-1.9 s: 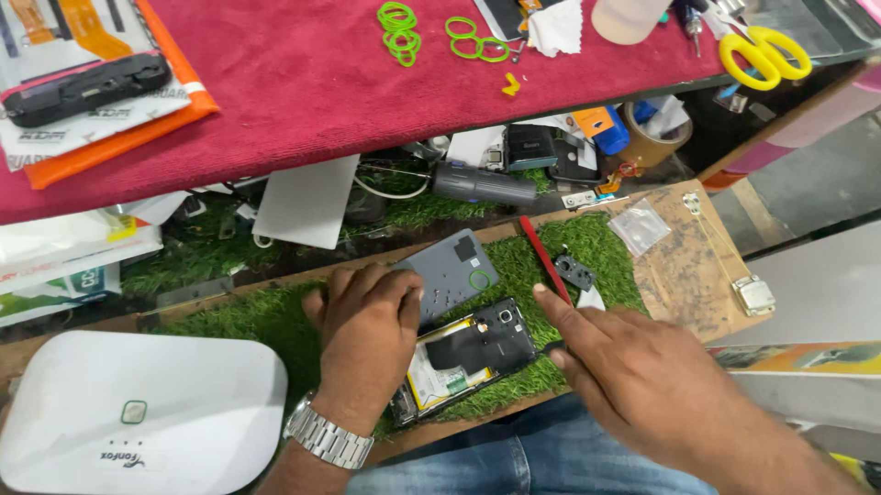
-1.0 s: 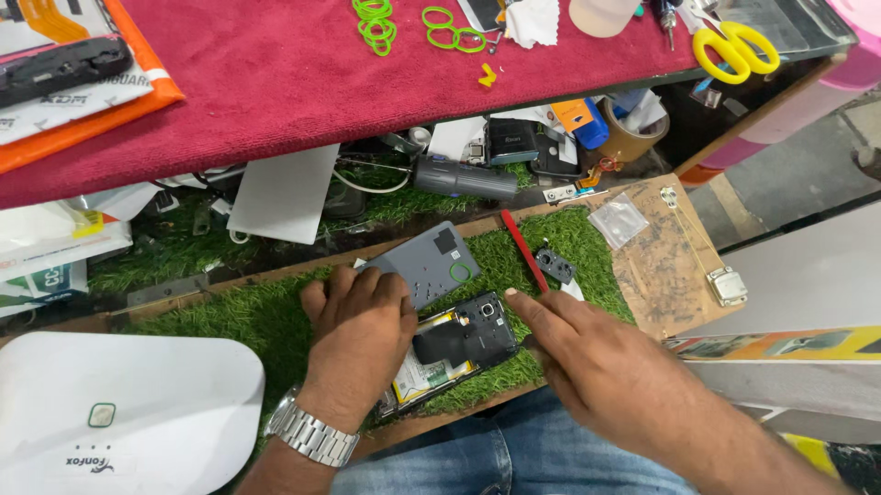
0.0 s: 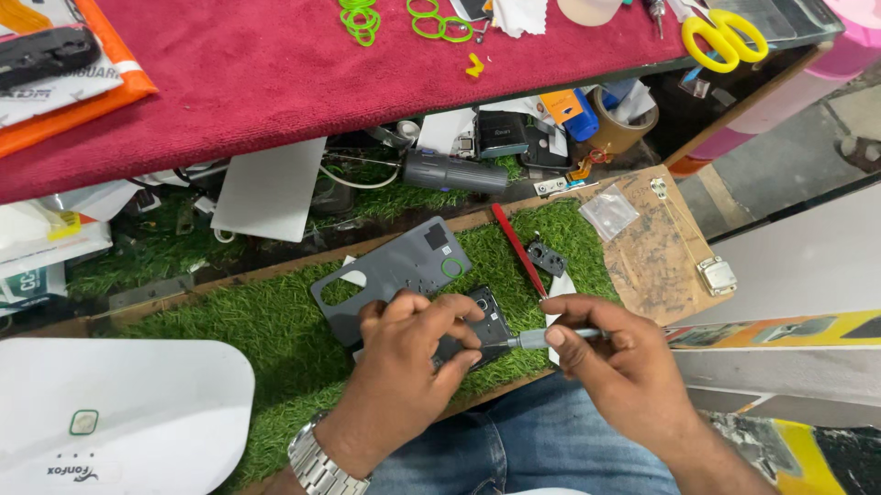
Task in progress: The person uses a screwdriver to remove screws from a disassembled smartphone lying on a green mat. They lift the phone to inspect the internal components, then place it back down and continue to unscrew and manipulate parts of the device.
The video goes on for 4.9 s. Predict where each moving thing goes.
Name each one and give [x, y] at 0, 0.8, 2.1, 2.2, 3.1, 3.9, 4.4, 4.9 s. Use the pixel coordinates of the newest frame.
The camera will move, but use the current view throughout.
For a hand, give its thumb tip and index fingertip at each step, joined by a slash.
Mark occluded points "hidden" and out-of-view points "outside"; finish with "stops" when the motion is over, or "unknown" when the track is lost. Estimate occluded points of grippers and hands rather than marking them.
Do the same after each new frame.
grey precision screwdriver: [553, 337] [536, 344] hidden hidden hidden [542, 319] [519, 287] [498, 288]
left hand: [476, 359]/[476, 318] [468, 359]/[472, 318] [397, 302]/[395, 297] [407, 304]/[401, 301] [463, 333]/[462, 321] [480, 340]/[472, 332] [492, 336]/[492, 293] [488, 344]/[485, 293]
right hand: [554, 339]/[545, 312] [531, 365]/[512, 331] [518, 383]/[469, 325] [502, 379]/[494, 320] [514, 386]/[486, 351] [536, 324]/[527, 291] [529, 299]/[506, 262] [539, 304]/[486, 273]

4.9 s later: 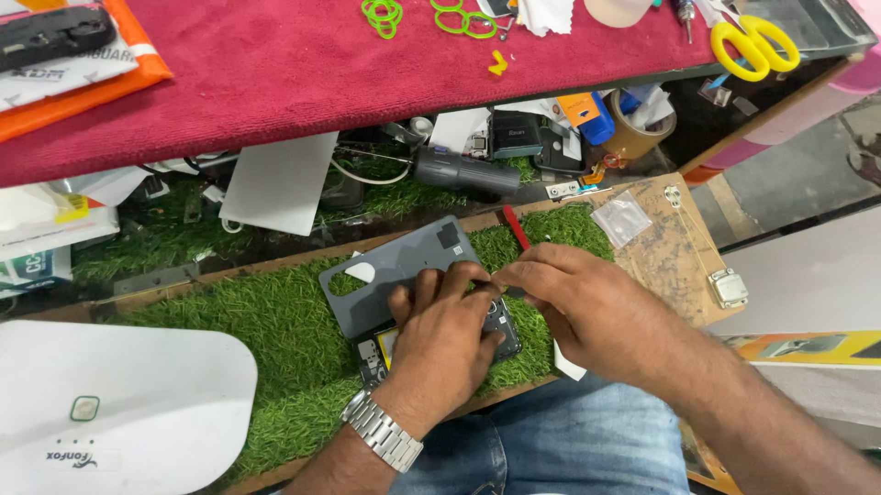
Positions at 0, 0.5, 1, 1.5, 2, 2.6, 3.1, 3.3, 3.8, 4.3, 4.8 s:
grey precision screwdriver: [512, 292] hidden hidden hidden [514, 295] [516, 295] [545, 289] [532, 292] [523, 298] [497, 308] hidden
left hand: [497, 347]/[497, 295] [476, 370]/[443, 299] [466, 377]/[420, 312] [404, 304]/[403, 293] [412, 313]/[405, 309] [416, 307]/[405, 302] [417, 294]/[407, 296] [447, 314]/[449, 304] [453, 322]/[450, 319] [466, 345]/[464, 307] [407, 295]/[406, 284]
right hand: [553, 310]/[501, 275] [553, 317]/[493, 288] [511, 300]/[498, 248] [519, 301]/[526, 271] [520, 293]/[519, 262] [529, 307]/[505, 273] [542, 289]/[537, 260] [529, 295]/[523, 267] [515, 305]/[508, 276] [522, 325]/[477, 290] [491, 318]/[448, 270]

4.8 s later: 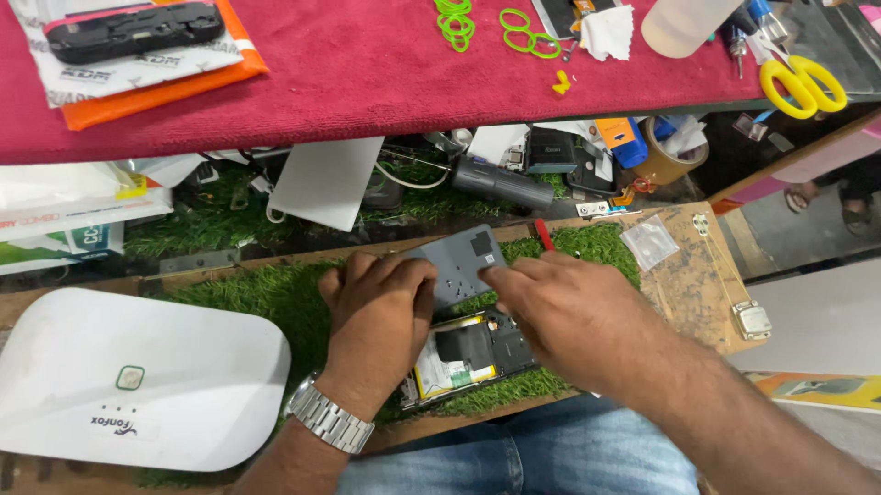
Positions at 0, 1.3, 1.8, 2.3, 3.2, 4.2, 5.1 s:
grey precision screwdriver: hidden hidden [558, 288] [548, 297] [532, 297] hidden hidden
left hand: [434, 290]/[434, 279] [427, 311]/[435, 294] [486, 325]/[471, 318] [488, 325]/[478, 314] [511, 350]/[506, 305] [457, 306]/[451, 299] [486, 308]/[470, 297]
right hand: [520, 317]/[481, 267] [498, 314]/[485, 289] [554, 283]/[541, 266] [547, 296]/[534, 274] [550, 309]/[530, 285] [514, 298]/[496, 243] [522, 301]/[503, 259]

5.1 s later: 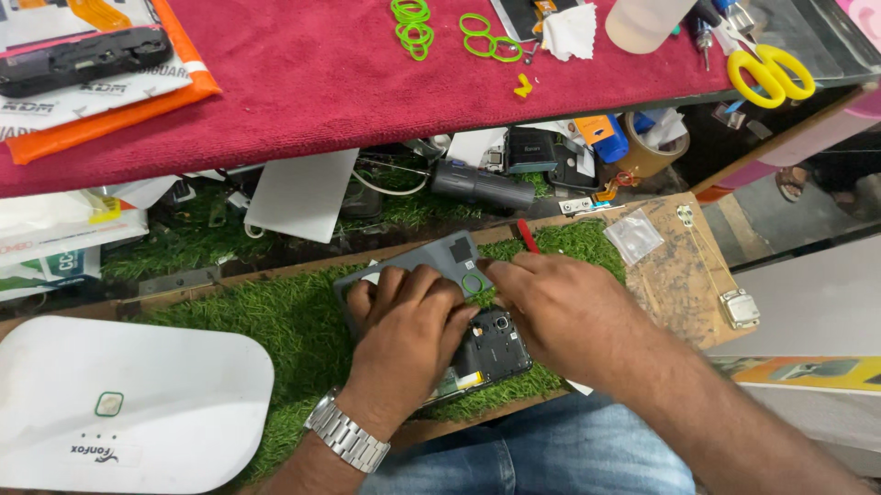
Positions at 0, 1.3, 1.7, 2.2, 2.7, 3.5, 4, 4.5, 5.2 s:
grey precision screwdriver: hidden [539, 316] [531, 325] [525, 322] [561, 325] [544, 328] hidden hidden hidden
left hand: [474, 317]/[459, 306] [495, 342]/[492, 333] [508, 365]/[506, 330] [475, 323]/[473, 308] [503, 369]/[504, 342] [495, 363]/[502, 347] [474, 340]/[454, 313] [443, 313]/[437, 307] [453, 306]/[439, 304]
right hand: [510, 308]/[489, 267] [546, 335]/[519, 294] [551, 337]/[525, 305] [547, 332]/[517, 273] [566, 345]/[550, 309] [555, 346]/[540, 320] [534, 347]/[507, 280] [523, 333]/[509, 272] [516, 341]/[508, 307]

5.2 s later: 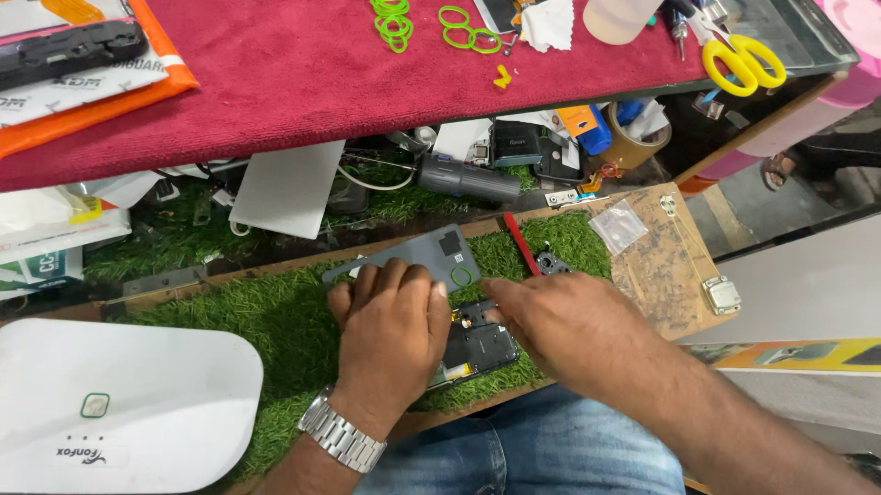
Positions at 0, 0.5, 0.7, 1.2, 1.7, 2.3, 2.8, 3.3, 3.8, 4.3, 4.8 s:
grey precision screwdriver: hidden hidden hidden [542, 314] [545, 330] hidden hidden hidden hidden [513, 334] [564, 314]
left hand: [443, 296]/[430, 294] [473, 348]/[477, 330] [483, 344]/[476, 333] [493, 337]/[486, 327] [507, 355]/[502, 344] [498, 376]/[500, 337] [437, 395]/[421, 302] [434, 294]/[431, 291] [429, 287]/[424, 279] [471, 338]/[470, 334] [496, 332]/[488, 330]
right hand: [506, 329]/[498, 295] [527, 352]/[483, 316] [524, 339]/[504, 318] [535, 319]/[532, 304] [545, 344]/[539, 322] [561, 381]/[513, 357] [529, 384]/[517, 327] [530, 374]/[514, 326] [549, 380]/[505, 327] [528, 359]/[521, 333] [555, 317]/[552, 295]

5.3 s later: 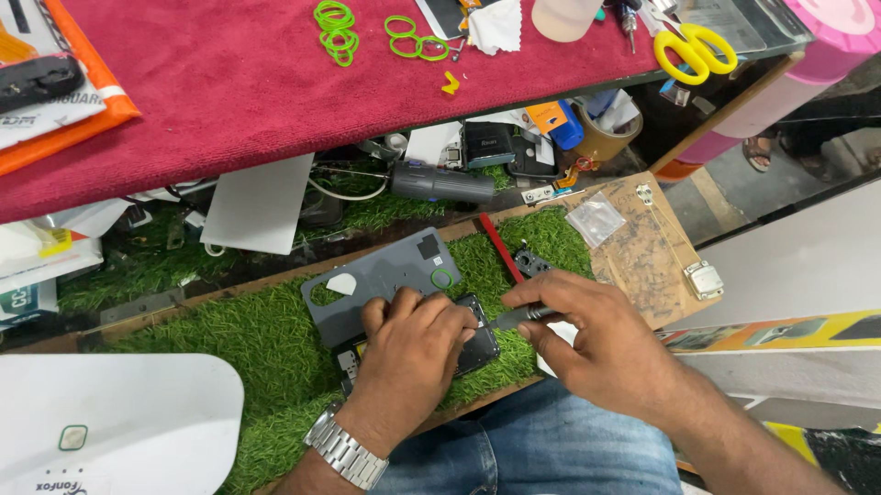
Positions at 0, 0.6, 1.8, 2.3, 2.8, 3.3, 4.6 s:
grey precision screwdriver: [526, 315] [516, 315] hidden hidden [486, 316] [482, 314] [494, 318]
left hand: [469, 338]/[471, 327] [476, 340]/[474, 324] [395, 302]/[392, 294] [402, 304]/[390, 305] [394, 297]/[393, 291] [400, 301]/[389, 290] [443, 339]/[434, 326]
right hand: [525, 331]/[509, 301] [520, 331]/[506, 300] [495, 324]/[487, 269] [487, 317]/[488, 284] [513, 336]/[476, 293] [486, 310]/[473, 281] [500, 339]/[471, 307]

